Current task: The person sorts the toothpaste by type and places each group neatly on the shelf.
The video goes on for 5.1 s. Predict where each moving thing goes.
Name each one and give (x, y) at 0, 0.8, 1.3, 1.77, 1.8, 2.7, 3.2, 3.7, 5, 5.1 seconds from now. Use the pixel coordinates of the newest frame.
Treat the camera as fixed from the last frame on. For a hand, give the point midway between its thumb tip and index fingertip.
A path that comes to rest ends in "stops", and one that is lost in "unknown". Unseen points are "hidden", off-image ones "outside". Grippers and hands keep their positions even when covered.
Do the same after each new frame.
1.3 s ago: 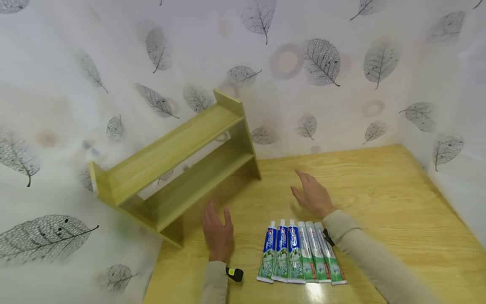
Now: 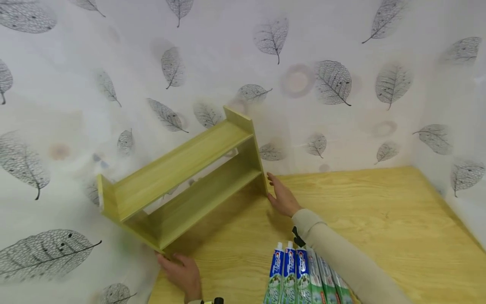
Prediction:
wooden two-tier shelf: (187, 182) (187, 181) (188, 182) (200, 179) (202, 179) (255, 164) (272, 165) (286, 168) (296, 167) (296, 168)
left hand: (164, 252) (164, 254) (167, 254) (176, 253) (177, 252) (210, 228) (221, 224) (228, 220) (235, 220) (235, 220)
right hand: (267, 184) (263, 178) (264, 178) (277, 183) (279, 184) (324, 194) (343, 202) (357, 209) (366, 211) (366, 211)

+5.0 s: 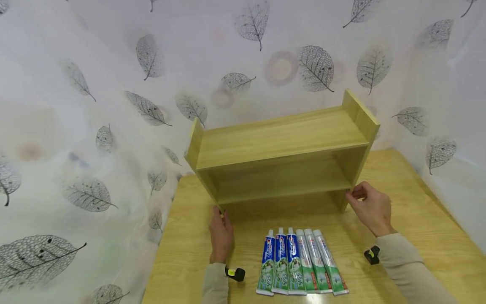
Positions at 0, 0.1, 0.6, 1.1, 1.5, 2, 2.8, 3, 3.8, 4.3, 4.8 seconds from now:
white and green toothpaste tube: (330, 262) (330, 262) (330, 262) (330, 262) (330, 262) (330, 262) (329, 261) (329, 261) (328, 247) (327, 245) (331, 233)
right hand: (350, 195) (350, 195) (350, 194) (351, 198) (349, 205) (337, 225) (324, 252) (323, 255) (325, 252) (330, 254) (335, 245)

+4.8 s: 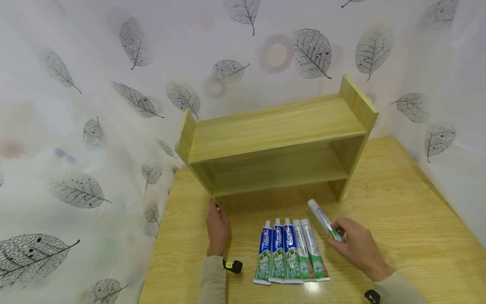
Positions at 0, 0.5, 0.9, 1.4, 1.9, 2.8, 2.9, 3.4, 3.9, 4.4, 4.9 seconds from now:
white and green toothpaste tube: (327, 225) (334, 216) (339, 200) (344, 173) (338, 139) (325, 104) (326, 105) (328, 107) stops
right hand: (331, 236) (338, 227) (346, 213) (354, 189) (345, 152) (328, 112) (329, 111) (328, 107) (328, 114) (328, 141) (323, 179)

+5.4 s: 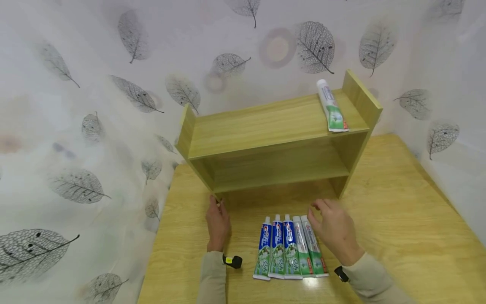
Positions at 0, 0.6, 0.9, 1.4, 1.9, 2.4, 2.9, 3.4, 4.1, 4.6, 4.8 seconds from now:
white and green toothpaste tube: (313, 247) (313, 247) (312, 246) (313, 246) (314, 245) (317, 232) (320, 217) (320, 194) (311, 177) (305, 165) (302, 154)
right hand: (310, 210) (309, 230) (310, 241) (310, 247) (312, 248) (318, 238) (321, 223) (323, 202) (314, 186) (309, 173) (306, 163)

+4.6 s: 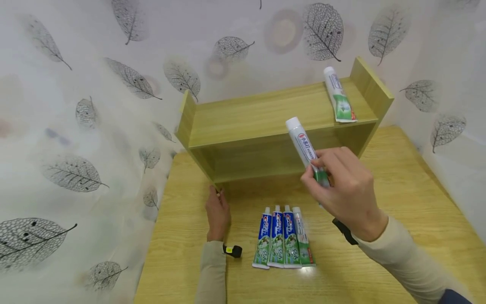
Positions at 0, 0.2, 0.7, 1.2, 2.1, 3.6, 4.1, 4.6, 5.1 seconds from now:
white and green toothpaste tube: (310, 158) (307, 146) (302, 111) (297, 100) (300, 107) stops
right hand: (316, 167) (313, 156) (304, 115) (297, 103) (298, 126) (294, 236) (299, 242) (299, 249) (301, 248)

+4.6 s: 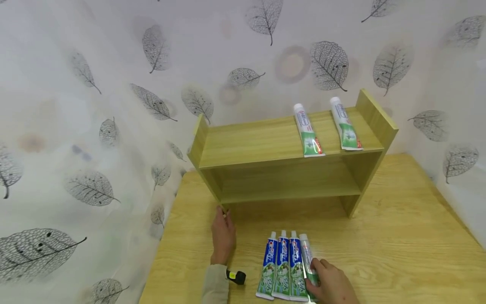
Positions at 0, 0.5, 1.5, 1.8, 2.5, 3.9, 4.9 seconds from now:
white and green toothpaste tube: (309, 265) (309, 265) (316, 251) (318, 246) (312, 222) (264, 136) (264, 133)
right hand: (307, 277) (309, 276) (317, 265) (320, 261) (315, 238) (265, 146) (260, 142)

